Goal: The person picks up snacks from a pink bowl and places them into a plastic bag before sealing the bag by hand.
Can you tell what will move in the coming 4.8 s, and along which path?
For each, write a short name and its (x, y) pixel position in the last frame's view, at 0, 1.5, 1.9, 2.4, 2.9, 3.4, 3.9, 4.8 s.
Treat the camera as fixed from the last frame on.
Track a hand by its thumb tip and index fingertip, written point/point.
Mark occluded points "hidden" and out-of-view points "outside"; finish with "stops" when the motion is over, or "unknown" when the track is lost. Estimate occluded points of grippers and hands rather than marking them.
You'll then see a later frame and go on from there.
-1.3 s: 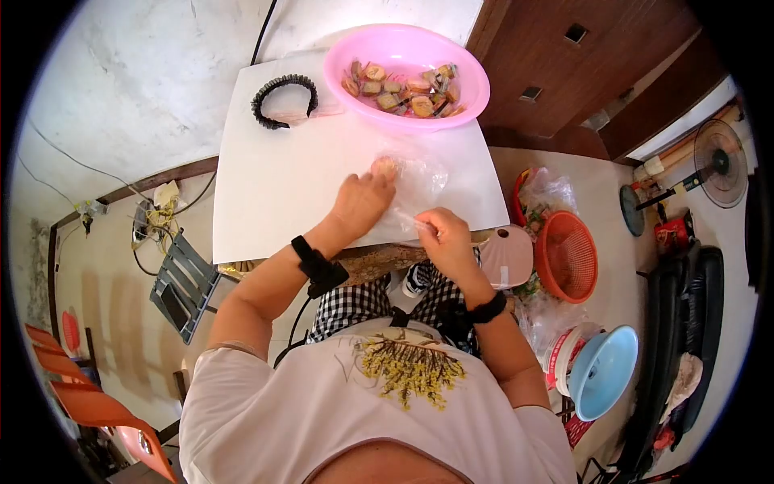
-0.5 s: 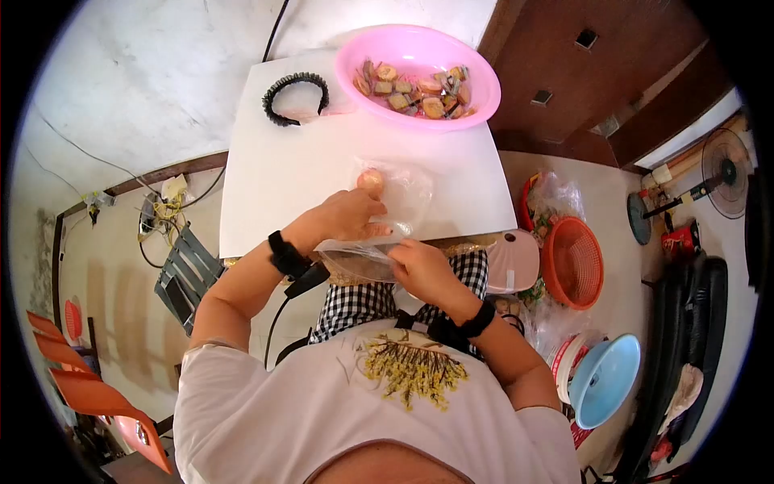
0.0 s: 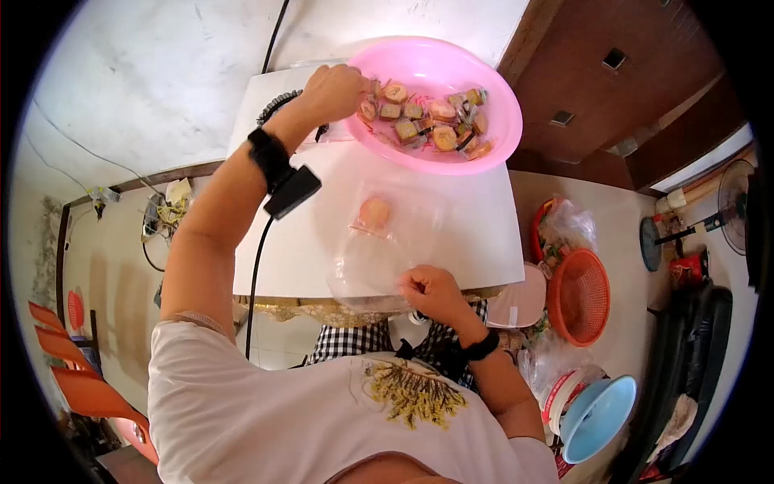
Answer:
clear plastic zip bag: (385, 244) (383, 254) (388, 251) (393, 253) (397, 250) (395, 237) (399, 239) (401, 243)
wrapped round golden pastry: (366, 87) (382, 319) (394, 290) (406, 259) (424, 204) stops
wrapped round yellow pastry: (444, 138) (444, 138) (444, 138) (444, 138) (444, 138) (444, 138) (448, 142) (376, 293)
left hand: (359, 94)/(355, 95) (375, 331)/(383, 302) (390, 278)/(386, 262) (379, 298)/(383, 289) (411, 244)/(421, 220) (384, 177)/(392, 173) (446, 139)/(443, 141) (365, 294)/(370, 293)

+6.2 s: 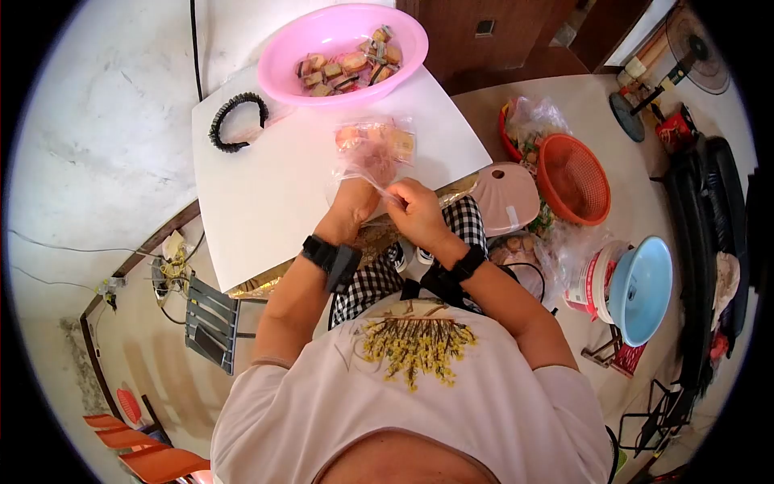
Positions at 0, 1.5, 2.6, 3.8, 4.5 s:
wrapped round pinkish pastry: (353, 62) (354, 60) (322, 58) (369, 144) (372, 130)
left hand: (375, 147)/(382, 143) (346, 61)/(344, 56) (315, 63)/(316, 64) (368, 151)/(375, 134) (329, 149)/(340, 144)
right hand: (388, 200)/(393, 198) (385, 198)/(384, 195) (381, 190)/(385, 192) (374, 197)/(378, 191) (386, 186)/(385, 182)

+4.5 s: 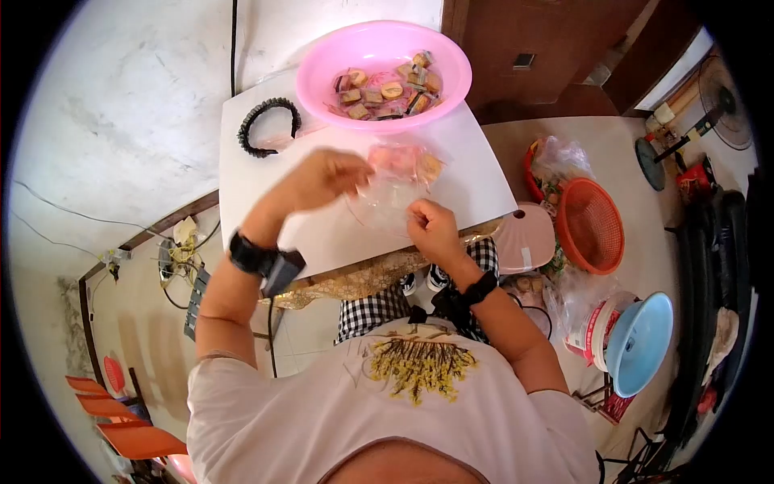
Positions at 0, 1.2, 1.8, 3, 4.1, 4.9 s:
wrapped square yellow-green pastry: hidden (351, 107) (374, 217) (379, 157) stops
wrapped square yellow-green pastry: hidden hidden (344, 102) (344, 102) (348, 96) (369, 231)
left hand: (361, 181)/(373, 177) (347, 113)/(345, 107) (370, 219)/(374, 226) (383, 163)/(392, 164) (347, 102)/(351, 93) (356, 233)/(365, 218)
right hand: (411, 221)/(411, 217) (408, 221)/(412, 221) (393, 228)/(396, 224) (392, 234)/(393, 230) (411, 220)/(411, 218) (409, 210)/(412, 213)

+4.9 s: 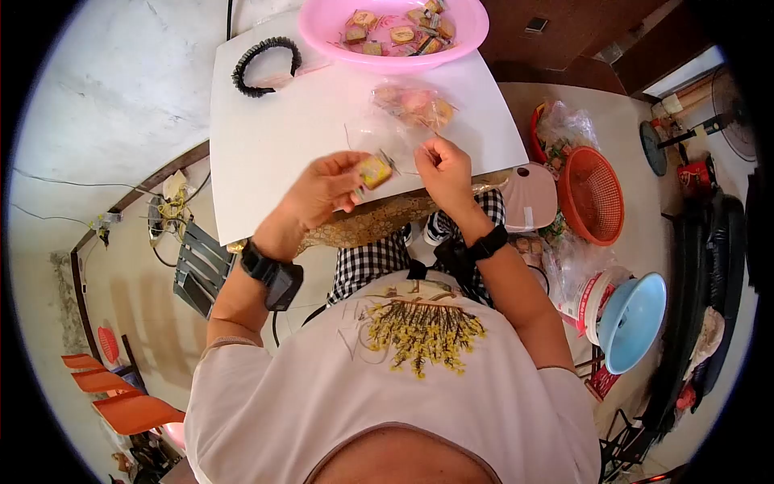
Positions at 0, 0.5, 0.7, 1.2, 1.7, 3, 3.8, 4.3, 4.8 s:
clear plastic zip bag: (402, 123) (397, 118) (400, 119) (403, 112) (401, 122) (384, 147) (401, 134) (403, 137) (400, 140)
wrapped square yellow-green pastry: (374, 171) (397, 125) (406, 116) (406, 110) (385, 120) (385, 120) hidden hidden hidden
wrapped round orange pastry: (348, 45) (348, 45) (348, 45) (348, 45) (348, 45) (351, 134) (391, 125) (407, 121) (406, 113)
left hand: (361, 171)/(371, 156) (407, 105)/(412, 98) (407, 96)/(418, 86) (423, 127)/(431, 105) (378, 203)/(404, 192) (333, 139)/(339, 125) (383, 168)/(388, 157) (405, 148)/(415, 130) (404, 130)/(419, 106)
right hand: (418, 151)/(421, 155) (401, 157)/(406, 155) (398, 159)/(403, 158) (411, 160)/(416, 159) (411, 162)/(415, 163) (414, 179)/(422, 180) (402, 185)/(410, 183) (391, 189)/(396, 186) (405, 197)/(404, 188)

